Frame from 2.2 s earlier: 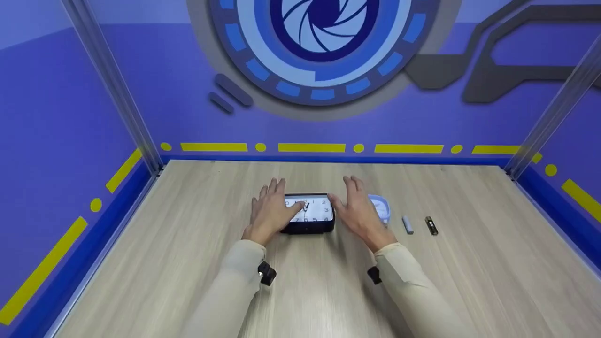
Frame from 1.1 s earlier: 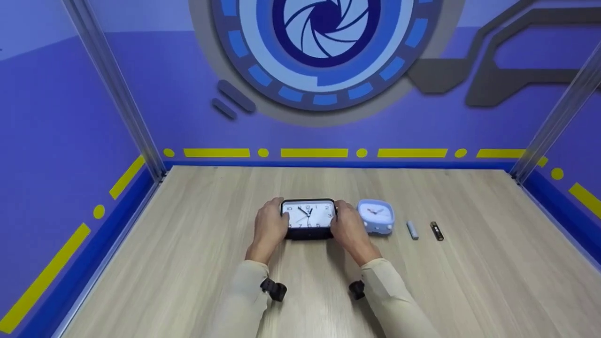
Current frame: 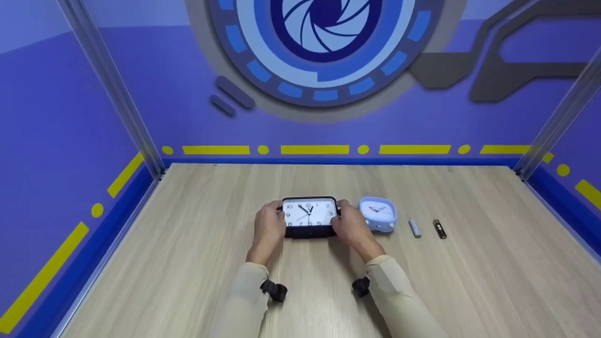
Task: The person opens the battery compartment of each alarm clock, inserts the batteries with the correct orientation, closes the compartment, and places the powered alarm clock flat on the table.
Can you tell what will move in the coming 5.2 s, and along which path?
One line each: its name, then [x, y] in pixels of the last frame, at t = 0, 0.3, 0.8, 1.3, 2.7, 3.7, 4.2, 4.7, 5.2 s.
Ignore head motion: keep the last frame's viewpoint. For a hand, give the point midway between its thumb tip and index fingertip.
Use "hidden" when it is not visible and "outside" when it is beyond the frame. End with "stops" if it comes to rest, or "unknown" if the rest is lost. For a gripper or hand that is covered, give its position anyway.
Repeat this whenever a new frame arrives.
black rectangular alarm clock: [310, 217] [309, 218] [309, 221] [310, 226] [316, 244] [325, 255] [331, 259] [334, 261] [339, 264]
left hand: [286, 210] [286, 211] [285, 213] [284, 218] [290, 236] [297, 244] [303, 248] [305, 250] [310, 253]
right hand: [340, 213] [340, 214] [339, 220] [341, 226] [349, 247] [359, 258] [366, 263] [369, 264] [374, 268]

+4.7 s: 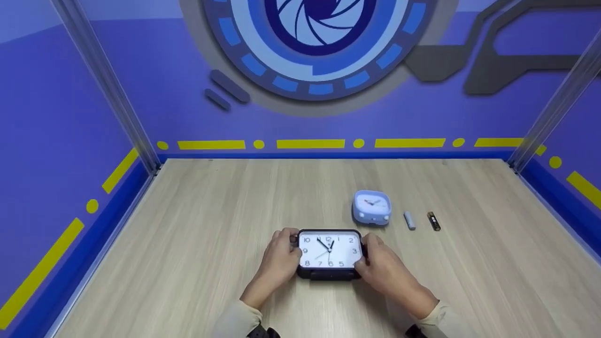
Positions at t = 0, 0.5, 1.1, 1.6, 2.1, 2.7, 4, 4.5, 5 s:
left hand: [301, 243] [306, 246] [306, 248] [308, 249] [307, 252] [310, 253] [311, 241] [314, 236] [317, 234]

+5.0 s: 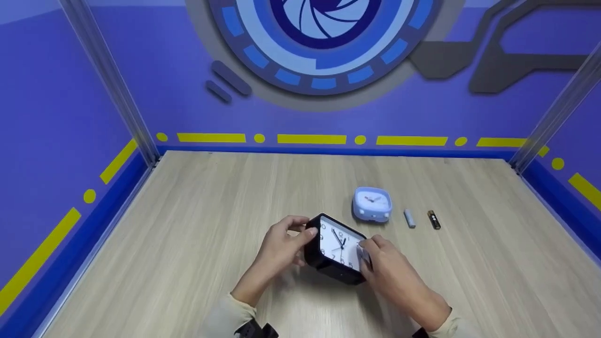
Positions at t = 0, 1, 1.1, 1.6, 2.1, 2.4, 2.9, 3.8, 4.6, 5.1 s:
black rectangular alarm clock: [337, 249] [337, 248] [338, 247] [337, 247] [336, 249] [335, 250] [338, 251] [346, 250] [351, 252] [352, 253]
left hand: [317, 229] [319, 229] [318, 227] [320, 226] [324, 230] [325, 229] [330, 232] [340, 235] [344, 238] [342, 249]
right hand: [364, 257] [365, 258] [365, 256] [364, 257] [356, 259] [353, 260] [355, 259] [362, 242] [363, 242] [373, 232]

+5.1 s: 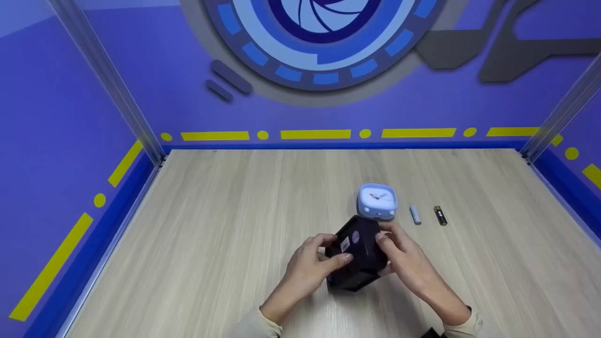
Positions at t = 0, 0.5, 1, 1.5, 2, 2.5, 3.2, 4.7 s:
left hand: [347, 249] [341, 253] [339, 259] [340, 268] [338, 264] [331, 258] [325, 256] [321, 254]
right hand: [377, 232] [384, 231] [382, 233] [386, 234] [390, 241] [392, 248] [390, 256] [390, 260]

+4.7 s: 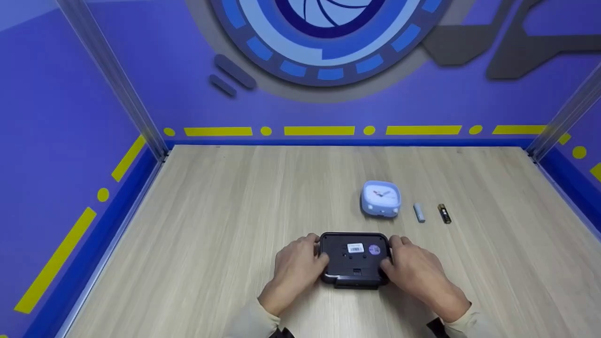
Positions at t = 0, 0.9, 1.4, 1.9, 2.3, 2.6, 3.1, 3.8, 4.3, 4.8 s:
right hand: [393, 258] [360, 260] [358, 264] [358, 264] [357, 264] [358, 267] [360, 268] [357, 265] [362, 258] [358, 267]

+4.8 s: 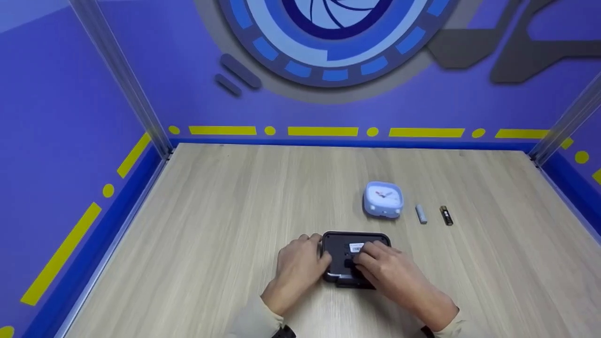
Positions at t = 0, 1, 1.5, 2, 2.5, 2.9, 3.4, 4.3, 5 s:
black battery cover: [350, 262] [357, 262] [368, 255] [381, 248] [395, 248] [398, 249] [399, 256] stops
right hand: [360, 266] [367, 268] [380, 261] [394, 254] [407, 252] [411, 252] [412, 258] [410, 263] [407, 258]

